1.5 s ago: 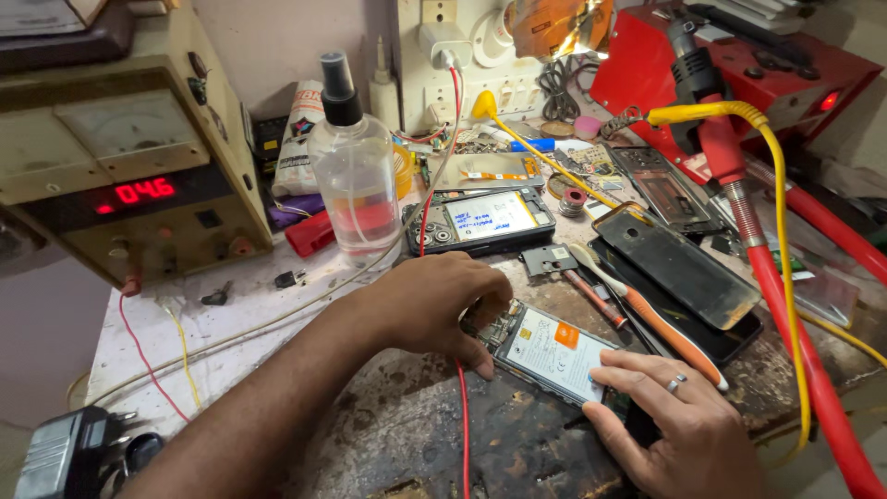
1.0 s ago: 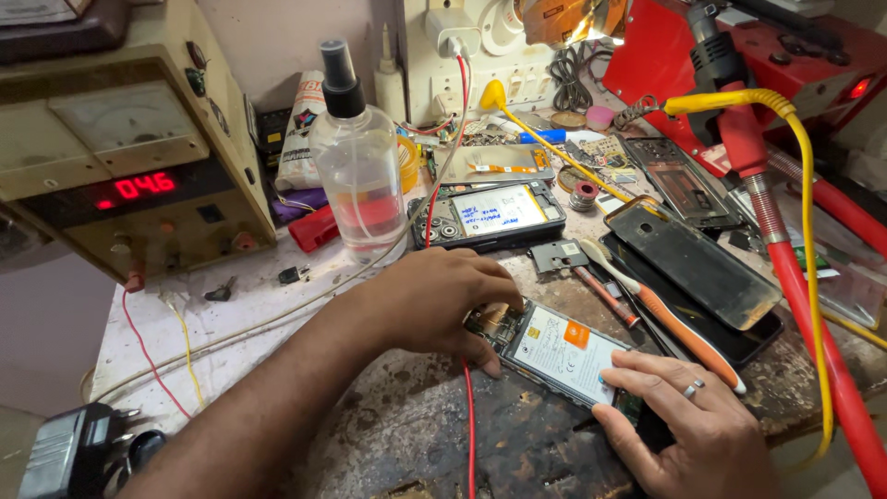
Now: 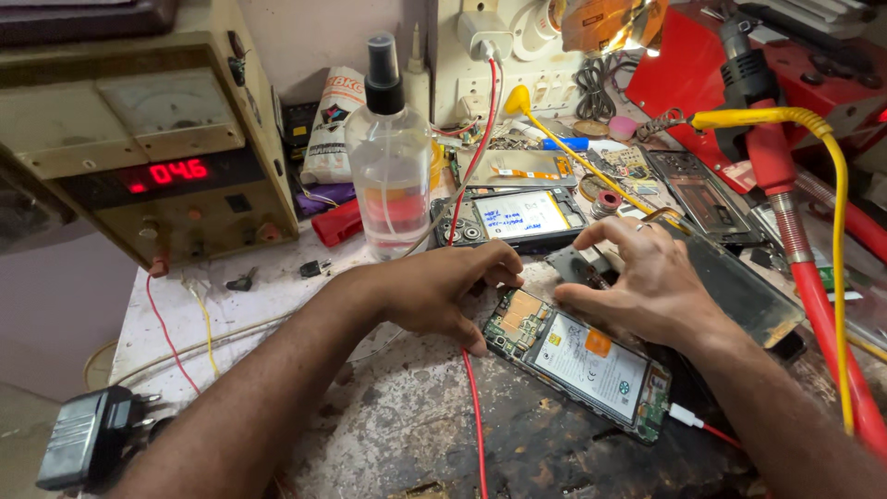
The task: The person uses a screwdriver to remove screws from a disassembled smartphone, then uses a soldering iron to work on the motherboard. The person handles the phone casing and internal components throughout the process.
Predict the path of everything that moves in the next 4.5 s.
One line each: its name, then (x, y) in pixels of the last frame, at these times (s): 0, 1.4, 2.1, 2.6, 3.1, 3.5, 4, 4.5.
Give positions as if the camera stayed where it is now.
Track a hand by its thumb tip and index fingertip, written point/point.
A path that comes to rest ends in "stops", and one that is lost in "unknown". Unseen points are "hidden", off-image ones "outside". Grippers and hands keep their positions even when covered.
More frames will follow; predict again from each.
black motherboard cover plate: (579, 265) (512, 319) (510, 318) (513, 322) (528, 315) (524, 316) (526, 320) (534, 304)
left hand: (475, 354)/(516, 275) (476, 352)/(523, 256) (480, 353)/(537, 265) (478, 349)/(506, 319) (496, 353)/(511, 315) (497, 351)/(526, 302) (516, 329)/(526, 303) (525, 418)/(502, 390)
right hand: (560, 299)/(582, 250) (527, 324)/(519, 300) (531, 326)/(525, 297) (530, 325)/(532, 291) (562, 295)/(559, 285) (549, 312)/(549, 287) (567, 317)/(557, 294) (623, 314)/(633, 294)

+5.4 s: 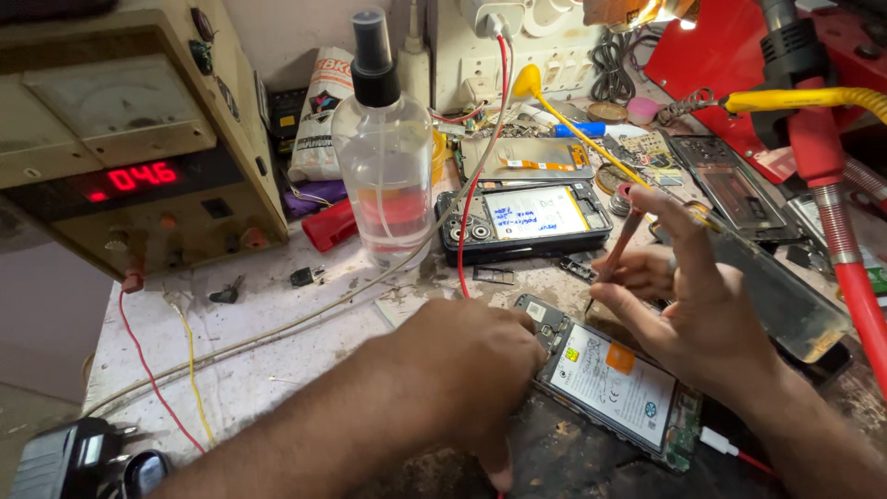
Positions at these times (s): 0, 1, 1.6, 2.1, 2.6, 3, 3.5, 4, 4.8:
black motherboard cover plate: (545, 324) (536, 337) (532, 350) (532, 350) (532, 350) (532, 350) (545, 336) stops
copper-red precision screwdriver: (618, 249) (586, 245) (608, 230) (609, 234) (631, 233) (628, 235) (568, 251) (553, 257) (546, 244)
left hand: (489, 485)/(507, 388) (558, 417)/(530, 378) (544, 335)/(530, 301) (550, 320)/(544, 308) (559, 307)/(556, 301) (562, 303)/(551, 292) (535, 471)/(503, 380) (494, 472)/(527, 343) (506, 417)/(538, 328)
right hand: (604, 289)/(641, 196) (565, 285)/(606, 199) (581, 275)/(647, 169) (578, 278)/(653, 168) (594, 274)/(681, 177) (587, 275)/(671, 183) (557, 288)/(599, 204) (540, 292)/(570, 208) (536, 273)/(561, 208)

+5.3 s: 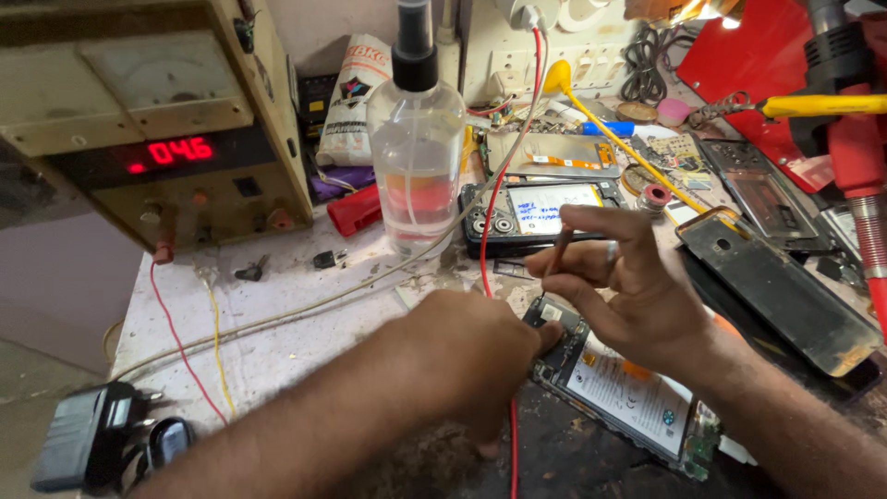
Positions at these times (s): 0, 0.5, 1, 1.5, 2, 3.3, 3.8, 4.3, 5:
black motherboard cover plate: (559, 334) (553, 343) (557, 344) (555, 345) (551, 345) (544, 359) (550, 351) stops
copper-red precision screwdriver: (559, 252) (714, 218) (682, 245) (711, 236) (650, 254) (651, 263) (631, 291) (617, 308) (621, 310)
left hand: (480, 452)/(554, 329) (517, 399)/(547, 342) (526, 362)/(549, 342) (521, 356)/(551, 340) (520, 354)/(555, 341) (577, 349)/(565, 318) (536, 347)/(530, 328) (541, 350)/(530, 329) (530, 358)/(517, 339)
right hand: (545, 286)/(571, 219) (675, 256)/(757, 169) (654, 269)/(722, 214) (682, 261)/(769, 190) (631, 274)/(694, 202) (637, 278)/(704, 213) (608, 327)/(672, 253) (595, 338)/(655, 266) (590, 328)/(656, 275)

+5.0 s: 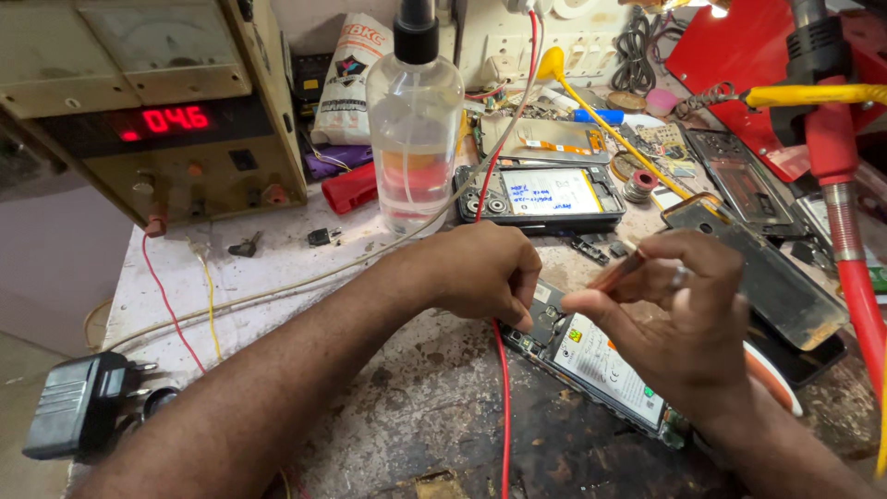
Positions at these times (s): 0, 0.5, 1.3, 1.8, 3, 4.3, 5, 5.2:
opened smartphone with white battery and orange sticker: (596, 363) (592, 360) (576, 352) stops
copper-red precision screwdriver: (611, 279) (604, 276) (596, 287) (812, 215) (586, 300) (581, 334) (547, 369) (561, 393)
small black camera lens cover: (589, 251) (589, 251) (589, 251) (589, 251) (546, 306) (529, 322) (519, 340) (518, 341)
left hand: (522, 329)/(510, 312) (513, 328)/(501, 310) (482, 336)/(476, 335) (485, 331)/(479, 329) (523, 281)/(524, 284) (517, 310)/(508, 309) (512, 325)/(493, 313) (512, 325)/(493, 313)
right hand: (581, 298)/(645, 244) (578, 303)/(639, 242) (577, 313)/(636, 256) (775, 231)/(797, 159) (564, 324)/(556, 302) (557, 349)/(559, 323) (542, 380)/(535, 336) (565, 391)/(536, 341)

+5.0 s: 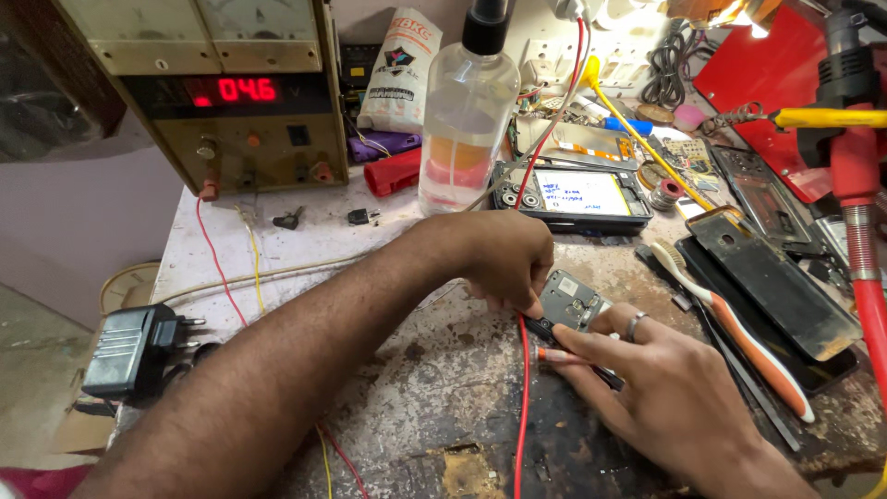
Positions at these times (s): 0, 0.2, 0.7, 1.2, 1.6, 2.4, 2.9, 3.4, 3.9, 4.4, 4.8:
copper-red precision screwdriver: (568, 358) (581, 381) (570, 375) (577, 376) (733, 329) (704, 312) (760, 380) (741, 383) (733, 388) (730, 388) (730, 311)
small square metal speaker module: (682, 301) (682, 301) (682, 301) (682, 301) (682, 301) hidden hidden hidden (697, 390) (694, 386) (701, 383)
left hand: (534, 316)/(516, 303) (534, 316)/(516, 303) (539, 322)/(521, 305) (527, 327)/(519, 309) (559, 293)/(555, 284) (573, 294)/(573, 289) (581, 293)/(581, 291) (582, 304)/(580, 301) (583, 303)/(579, 300) (582, 296)/(578, 297) (582, 284)/(584, 276)
right hand: (563, 368)/(558, 326) (584, 381)/(559, 330) (580, 375)/(563, 338) (579, 384)/(559, 340) (700, 321)/(711, 301) (681, 310)/(689, 298) (729, 383)/(722, 392) (714, 387)/(720, 395) (702, 388)/(717, 374) (705, 394)/(717, 379) (700, 314)/(717, 296)

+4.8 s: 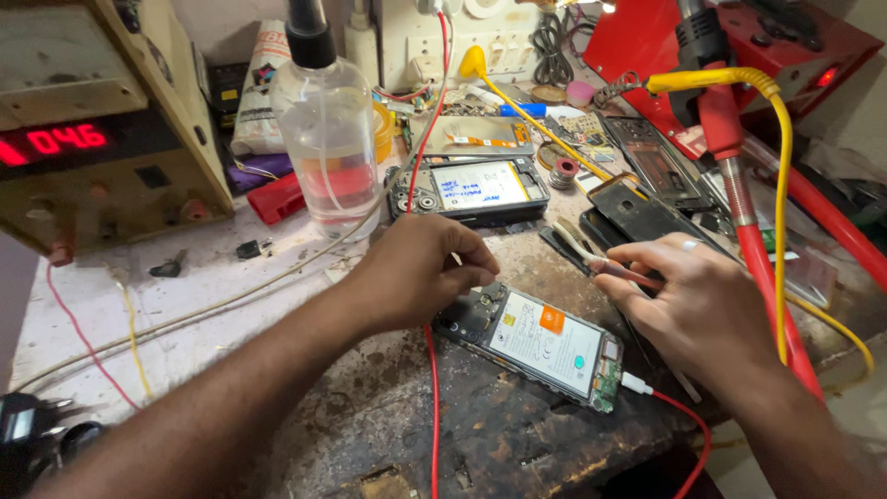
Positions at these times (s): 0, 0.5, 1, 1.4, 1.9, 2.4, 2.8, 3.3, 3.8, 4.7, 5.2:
copper-red precision screwdriver: (631, 274) (584, 259) (565, 212) (589, 216) (587, 248) (584, 252) (590, 251) (591, 246) (584, 242) (530, 278) (530, 283)
black plastic bottom cover strip: (563, 248) (558, 240) (559, 267) stops
left hand: (488, 275)/(490, 266) (450, 267)/(444, 265) (460, 258)/(457, 259) (477, 255)/(486, 289) (478, 259)/(489, 298) (476, 260)/(493, 301) (481, 262)/(497, 302) (485, 263)/(497, 305) (469, 250)/(487, 249) (482, 328)/(475, 276) (480, 325)/(486, 261)
right hand: (605, 282)/(619, 262) (572, 263)/(569, 237) (559, 230)/(549, 211) (574, 226)/(659, 141) (561, 257)/(657, 226) (559, 262)/(655, 228) (565, 258)/(662, 226) (564, 257)/(663, 219) (567, 256)/(650, 207) (523, 304)/(565, 236) (524, 306)/(569, 241)

